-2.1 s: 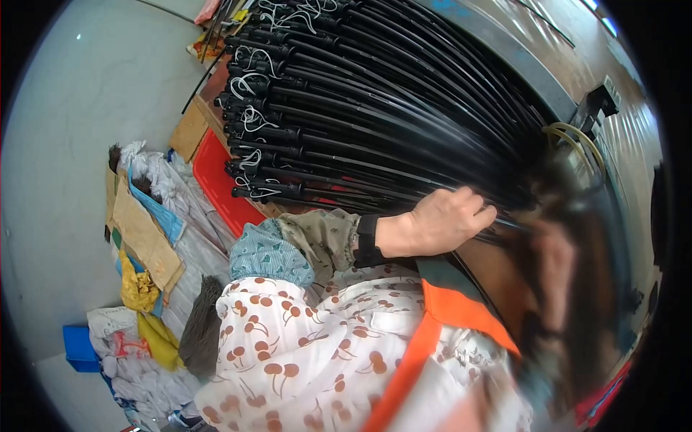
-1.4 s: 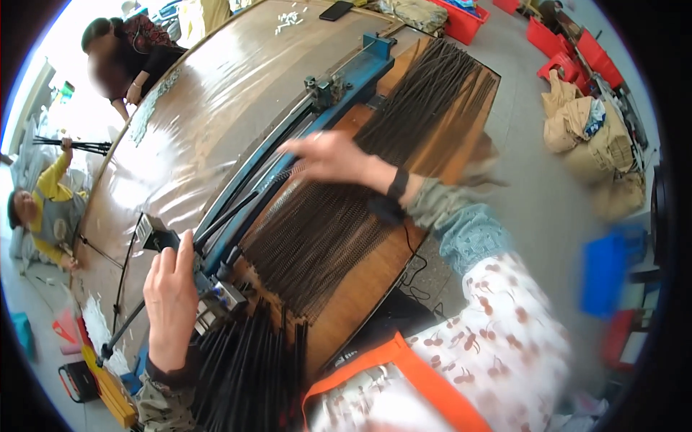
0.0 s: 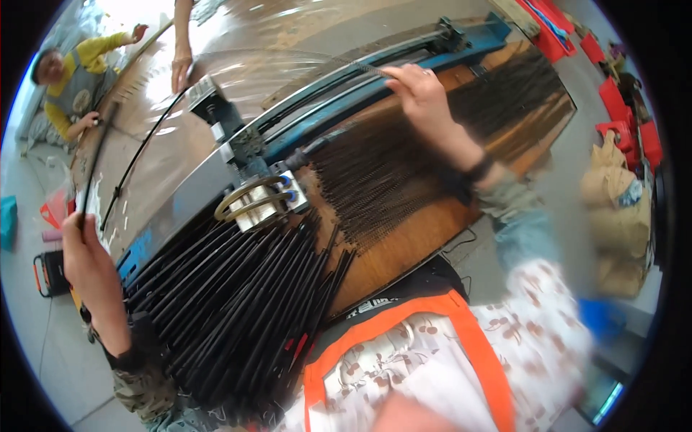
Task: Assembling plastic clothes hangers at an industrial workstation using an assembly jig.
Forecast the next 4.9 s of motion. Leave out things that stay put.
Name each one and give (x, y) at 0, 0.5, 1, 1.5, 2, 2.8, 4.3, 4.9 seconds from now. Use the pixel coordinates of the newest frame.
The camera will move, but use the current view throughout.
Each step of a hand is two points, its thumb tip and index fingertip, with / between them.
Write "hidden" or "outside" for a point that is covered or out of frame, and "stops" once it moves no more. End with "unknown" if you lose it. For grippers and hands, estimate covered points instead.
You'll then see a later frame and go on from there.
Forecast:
black rod with plastic handle: (84, 221) (77, 320) (93, 296) (141, 225) (146, 221) (178, 186) hidden (224, 39)
long thin coil spring: (232, 51) (118, 73) (266, 107) (336, 78) (342, 74) hidden hidden hidden
black rod with plastic handle: hidden hidden hidden hidden hidden hidden (300, 364) (298, 229)
left hand: (93, 217)/(86, 205) (97, 279)/(88, 269) (138, 242)/(131, 231) (212, 162)/(205, 167) (219, 160)/(213, 159) (205, 161)/(201, 166) (339, 304)/(336, 300) (324, 221)/(318, 223)
right hand: (382, 85)/(375, 74) (219, 147)/(216, 139) (380, 49)/(375, 46) (428, 42)/(427, 38) (428, 48)/(421, 39) (339, 150)/(328, 142) (375, 232)/(357, 234) (393, 182)/(390, 157)

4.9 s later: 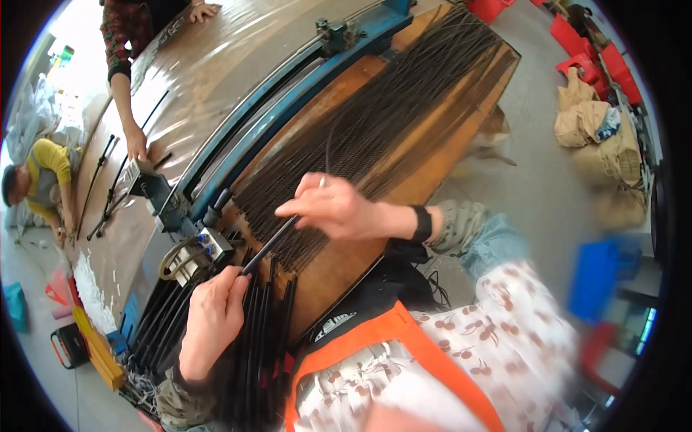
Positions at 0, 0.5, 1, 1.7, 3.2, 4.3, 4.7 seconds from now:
black rod with plastic handle: (222, 292) (216, 281) (200, 261) (169, 206) (105, 315) (155, 244) (161, 246)
long thin coil spring: (328, 157) (340, 131) (345, 140) (310, 128) (151, 123) (257, 109) (260, 111)
left hand: (244, 277)/(243, 277) (238, 261)/(236, 255) (240, 251)/(235, 244) (184, 202)/(185, 183) (97, 330)/(86, 320) (162, 231)/(159, 236) (168, 230)/(168, 228)
right hand: (299, 225)/(283, 209) (301, 207)/(285, 188) (302, 199)/(266, 191) (303, 123)/(289, 107) (158, 212)/(157, 207) (323, 53)/(322, 50) (323, 56)/(320, 54)

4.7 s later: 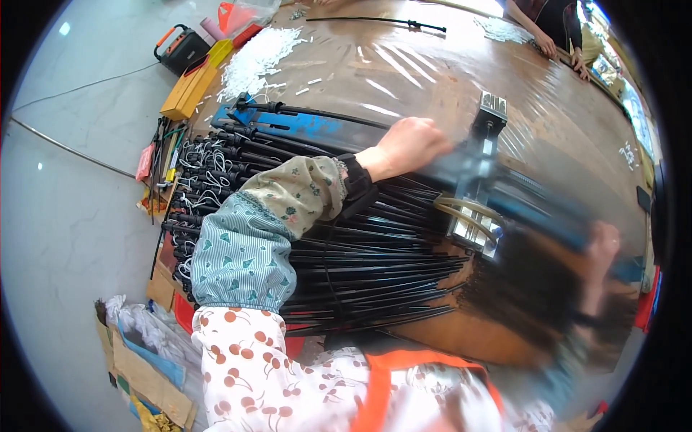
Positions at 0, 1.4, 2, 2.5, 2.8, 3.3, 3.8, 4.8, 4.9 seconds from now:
black rod with plastic handle: (362, 122) (343, 80) (399, 59) (399, 59) (399, 59) (399, 59) (399, 59) hidden hidden
black rod with plastic handle: hidden hidden hidden hidden hidden (318, 258) (306, 247) (312, 235) (312, 233)
left hand: (446, 149)/(441, 145) (393, 104)/(401, 97) (397, 253)/(390, 250) (416, 282)/(409, 282) (431, 280)/(428, 272) (418, 271)/(423, 265) (267, 231)/(263, 230) (196, 244)/(195, 236) (196, 241)/(195, 235)
right hand: (597, 230)/(598, 226) (525, 302)/(528, 297) (462, 274)/(465, 268) (466, 286)/(462, 266) (463, 278)/(464, 264) (489, 264)/(486, 259) (512, 249)/(511, 243) (520, 219)/(517, 213) (518, 223)/(517, 216)

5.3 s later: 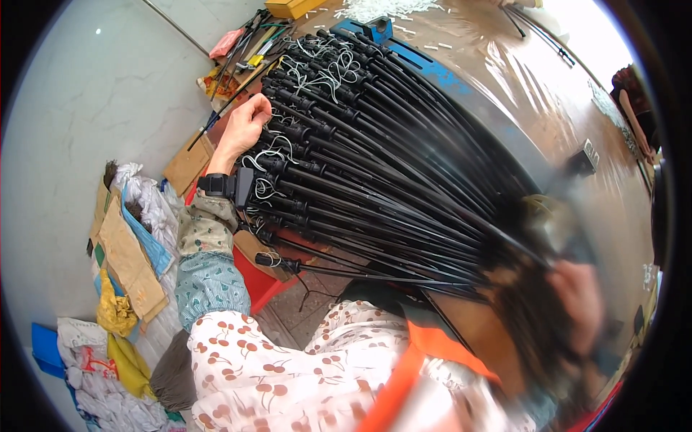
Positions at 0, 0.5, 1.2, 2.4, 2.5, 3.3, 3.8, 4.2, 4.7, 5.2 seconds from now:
black rod with plastic handle: (411, 178) (527, 157) (583, 166) (558, 177) (540, 159) (435, 40) (437, 40) (496, 97) (502, 111) (519, 134)
long thin coil spring: hidden hidden (588, 289) (578, 284) (577, 282) (563, 69) (544, 129) (586, 249) (580, 255) hidden
left hand: (268, 115)/(268, 113) (518, 184)/(555, 161) (579, 172)/(602, 185) (542, 171)/(563, 188) (541, 155)/(560, 169) (452, 49)/(460, 38) (456, 51)/(462, 40) (536, 150)/(534, 144) (540, 161)/(530, 152) (539, 158)/(529, 150)
right hand: (554, 279)/(556, 282) (568, 267)/(563, 261) (583, 303)/(580, 308) (572, 253)/(586, 245) (576, 258)/(588, 251) (564, 161)/(566, 158) (573, 177)/(574, 176) (611, 308)/(612, 304) (605, 310)/(609, 304) (567, 276)/(576, 269)

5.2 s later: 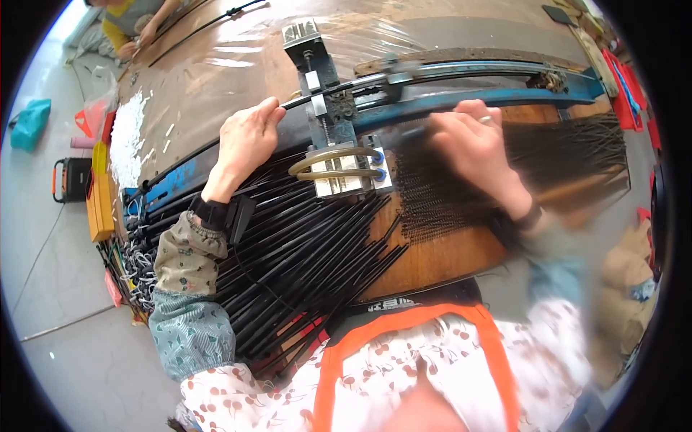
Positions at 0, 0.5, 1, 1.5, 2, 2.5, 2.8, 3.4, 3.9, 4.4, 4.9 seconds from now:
black rod with plastic handle: (249, 127) (255, 112) hidden hidden hidden hidden hidden hidden hidden hidden hidden
black rod with plastic handle: hidden hidden hidden (331, 300) (323, 315) (329, 237) (375, 93) (400, 96) (269, 103) (231, 148) (96, 146)
long thin coil spring: hidden hidden hidden hidden (425, 214) (489, 175) (519, 115) (536, 140) (492, 111) (484, 124) (436, 10)
left hand: (284, 110)/(273, 116) (271, 104)/(265, 103) (309, 240)/(304, 235) (356, 281)/(350, 275) (365, 287)/(370, 262) (367, 215)/(384, 201) (389, 98)/(429, 76) (395, 104)/(457, 82) (297, 107)/(325, 79) (246, 157)/(284, 115) (106, 135)/(100, 117)
right hand: (439, 134)/(438, 118) (437, 146)/(439, 132) (478, 183)/(471, 177) (409, 211)/(412, 201) (423, 218)/(407, 216) (448, 197)/(455, 161) (514, 114)/(523, 90) (509, 127)/(536, 85) (486, 110)/(478, 105) (471, 127)/(473, 109) (442, 79)/(440, 73)

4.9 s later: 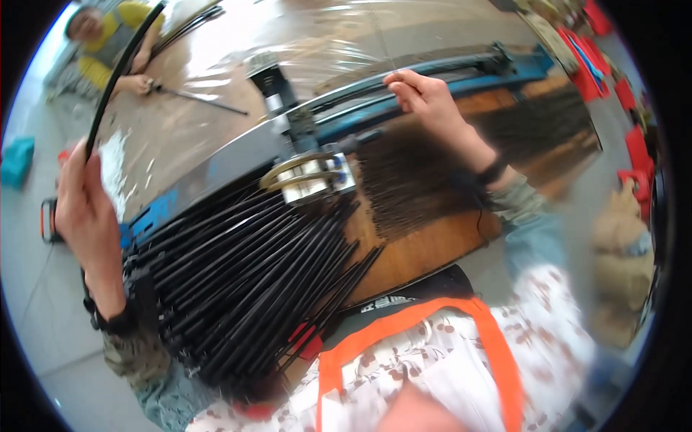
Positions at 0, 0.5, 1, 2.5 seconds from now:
black rod with plastic handle: (84, 173) (108, 252) (157, 196) (221, 152)
long thin coil spring: (373, 22) (159, 50) (373, 76) hidden
left hand: (93, 162)/(88, 146) (113, 237)/(106, 222) (187, 178)/(183, 168) (246, 136)/(238, 142)
right hand: (388, 84)/(385, 79) (250, 123)/(256, 117) (458, 52)/(456, 49) (413, 124)/(409, 108)

